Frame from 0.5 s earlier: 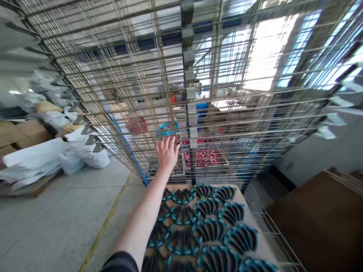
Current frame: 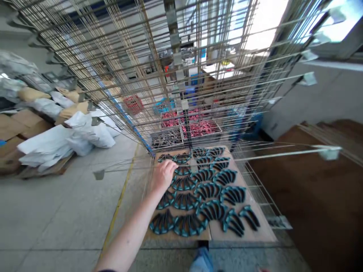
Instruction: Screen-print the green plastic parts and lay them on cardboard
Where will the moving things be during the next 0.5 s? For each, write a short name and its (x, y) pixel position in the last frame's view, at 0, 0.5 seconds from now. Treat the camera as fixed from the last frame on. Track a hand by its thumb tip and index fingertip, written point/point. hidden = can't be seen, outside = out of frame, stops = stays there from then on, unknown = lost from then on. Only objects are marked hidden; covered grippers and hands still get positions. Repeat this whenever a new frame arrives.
hinged wire rack shelf: (194, 160) (199, 190)
left hand: (176, 165)/(176, 167) (187, 220)/(187, 225)

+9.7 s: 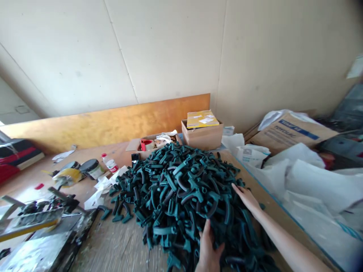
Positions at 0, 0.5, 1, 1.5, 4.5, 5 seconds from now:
large bunch of green plastic parts: (233, 223) (225, 215) (216, 214) (200, 215) (222, 258) (209, 247)
left hand: (206, 220)/(206, 221) (200, 215)/(213, 212) (197, 210)/(207, 207) (184, 216)/(189, 211) unknown
right hand: (234, 184)/(235, 187) (230, 185)/(227, 186) (223, 187)/(227, 186) (206, 196)/(207, 187) (228, 219)/(225, 216) (207, 216)/(205, 212)

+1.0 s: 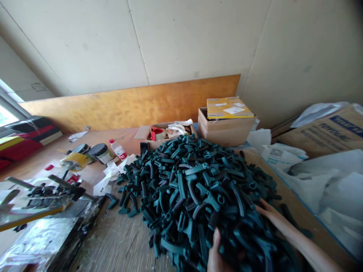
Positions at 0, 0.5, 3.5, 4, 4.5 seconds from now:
large bunch of green plastic parts: (241, 234) (222, 236) outside outside outside
left hand: (216, 226)/(228, 223) (200, 233)/(205, 223) unknown
right hand: (252, 200)/(253, 196) (233, 214)/(231, 198) (261, 248)/(251, 237) (231, 239)/(225, 227) (202, 236)/(197, 212)

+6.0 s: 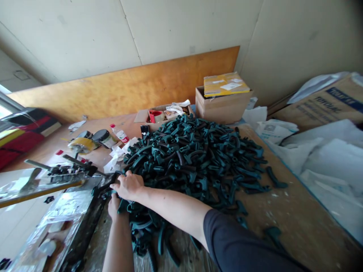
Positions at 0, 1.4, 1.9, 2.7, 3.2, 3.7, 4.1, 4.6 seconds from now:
small bunch of green plastic parts: hidden (243, 243) (245, 240) (218, 216) (157, 172) (157, 173) hidden hidden
green plastic handle part: hidden outside outside outside outside outside (119, 234) hidden
green plastic handle part: hidden hidden hidden outside outside (231, 260) (197, 230) hidden
left hand: (126, 195)/(119, 197) (202, 252)/(180, 228) unknown
right hand: (106, 187)/(118, 182) (282, 228)/(285, 225) (264, 233)/(265, 227) (227, 219)/(216, 200) (171, 178)/(170, 159) outside/(223, 251) (196, 226)/(189, 212) (221, 179)/(218, 167)

